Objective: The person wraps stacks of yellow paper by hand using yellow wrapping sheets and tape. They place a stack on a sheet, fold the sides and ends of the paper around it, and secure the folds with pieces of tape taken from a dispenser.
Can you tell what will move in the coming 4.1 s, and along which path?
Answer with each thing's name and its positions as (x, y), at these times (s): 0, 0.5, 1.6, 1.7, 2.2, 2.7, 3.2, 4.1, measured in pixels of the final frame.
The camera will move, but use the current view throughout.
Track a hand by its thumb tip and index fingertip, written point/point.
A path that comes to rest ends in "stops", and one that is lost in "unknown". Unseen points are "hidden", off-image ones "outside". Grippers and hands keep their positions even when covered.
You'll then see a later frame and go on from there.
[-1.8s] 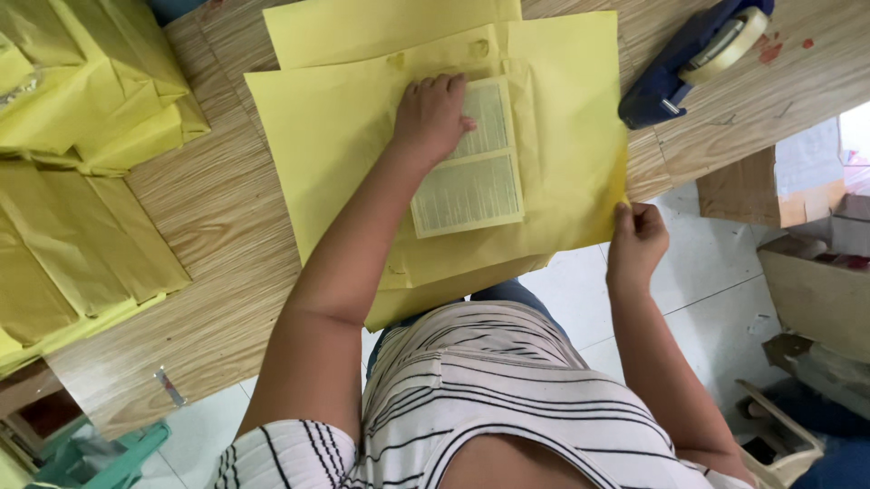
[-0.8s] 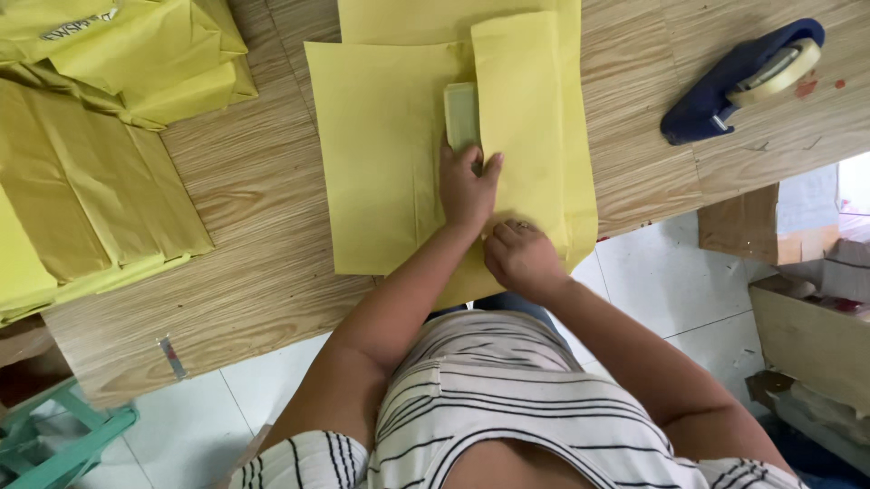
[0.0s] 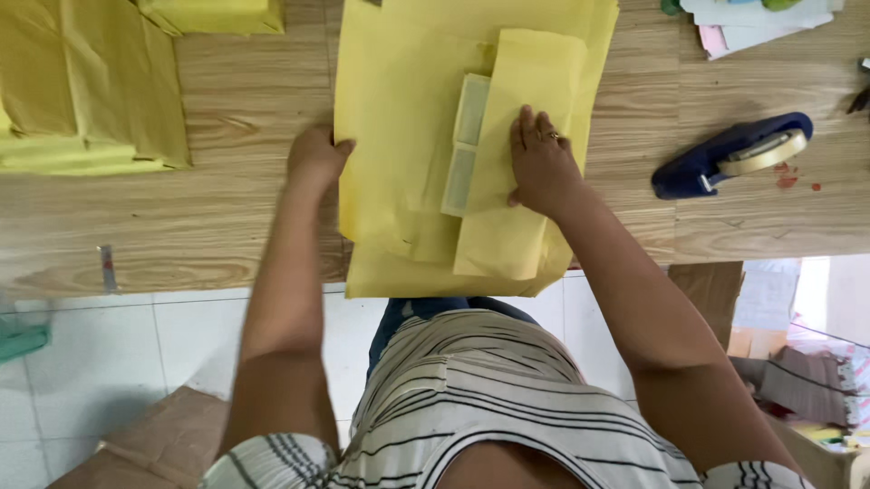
yellow wrapping sheet (package wrapper): (469, 147) (510, 149) (507, 140) (512, 143) (511, 146) (507, 150) (511, 145) (502, 155)
left hand: (360, 144)/(338, 141) (537, 168)/(521, 172) (526, 172)/(527, 169) (529, 177)/(530, 167) (532, 187)/(530, 170) (532, 186)/(532, 160) (536, 188)/(542, 146) (512, 60)/(507, 59)
right hand: (515, 207)/(518, 126) (504, 195)/(511, 130) (684, 48)/(697, 36) (714, 116)/(754, 120) (750, 167)/(753, 189) (623, 161)/(626, 165) (582, 162)/(598, 171) (542, 63)/(567, 36)

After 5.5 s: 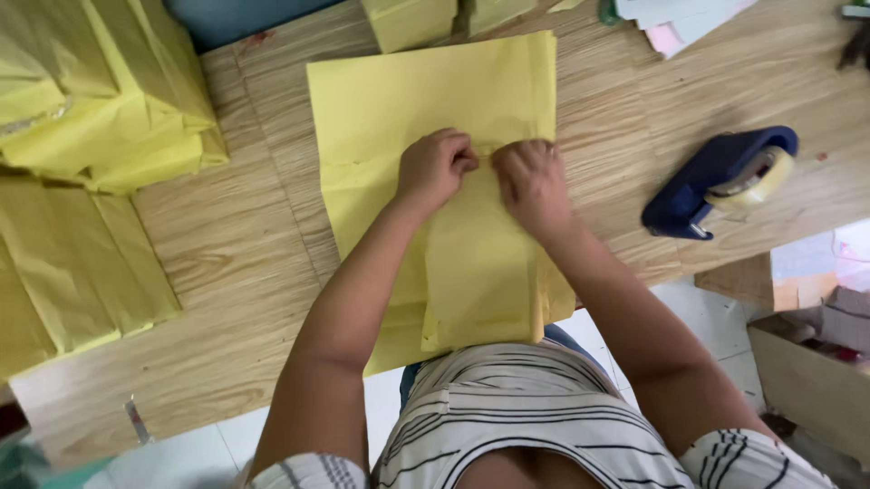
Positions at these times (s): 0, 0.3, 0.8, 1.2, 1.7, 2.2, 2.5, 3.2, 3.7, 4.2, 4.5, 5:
yellow wrapping sheet (package wrapper): (483, 247) (497, 250) (505, 272) (495, 277) (483, 281) (479, 291) (496, 281) (471, 253) (467, 258) (464, 266) (462, 272) (467, 276)
left hand: (479, 165)/(467, 165) (476, 169)/(464, 171) (475, 185)/(459, 191) (465, 194)/(455, 182) (459, 203)/(467, 186) (476, 196)/(469, 198) (502, 225)/(510, 195) (443, 261)/(415, 222) (474, 192)/(473, 184) (468, 187)/(466, 176) (481, 197)/(480, 186) (464, 220)/(458, 210)
right hand: (496, 168)/(503, 164) (667, 205)/(720, 210) (746, 235)/(736, 239) (590, 219)/(582, 223) (474, 196)/(473, 209) (486, 221)/(488, 226) (427, 301)/(437, 298) (498, 261)/(535, 231) (509, 204)/(533, 185) (501, 204)/(509, 200) (485, 231)/(504, 219) (536, 207)/(545, 204)

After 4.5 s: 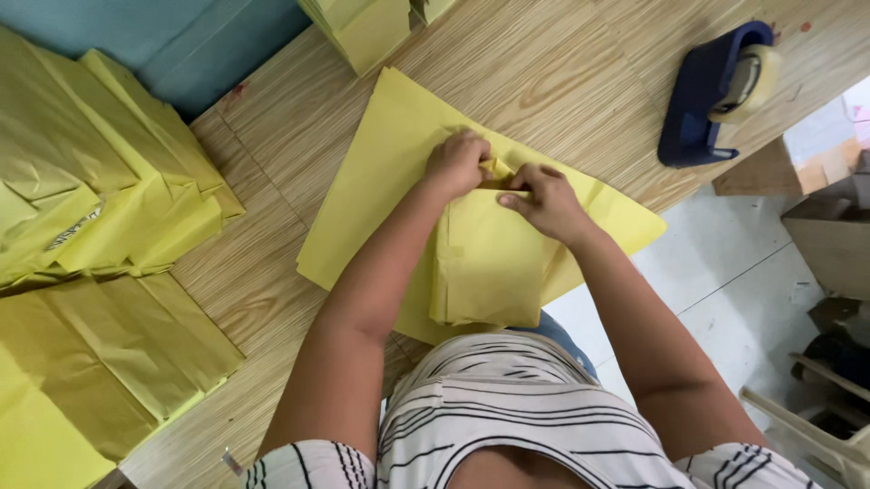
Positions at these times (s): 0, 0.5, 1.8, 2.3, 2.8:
yellow wrapping sheet (package wrapper): (489, 247) (496, 249) (491, 257) (475, 257) (361, 282)
left hand: (486, 171)/(481, 161) (477, 197)/(469, 189) (479, 192)/(485, 185) (455, 201)/(445, 177) (348, 328)/(304, 310)
right hand: (500, 201)/(514, 185) (541, 164)/(549, 158) (491, 194)/(490, 215) (505, 223)/(526, 226) (421, 255)/(428, 243)

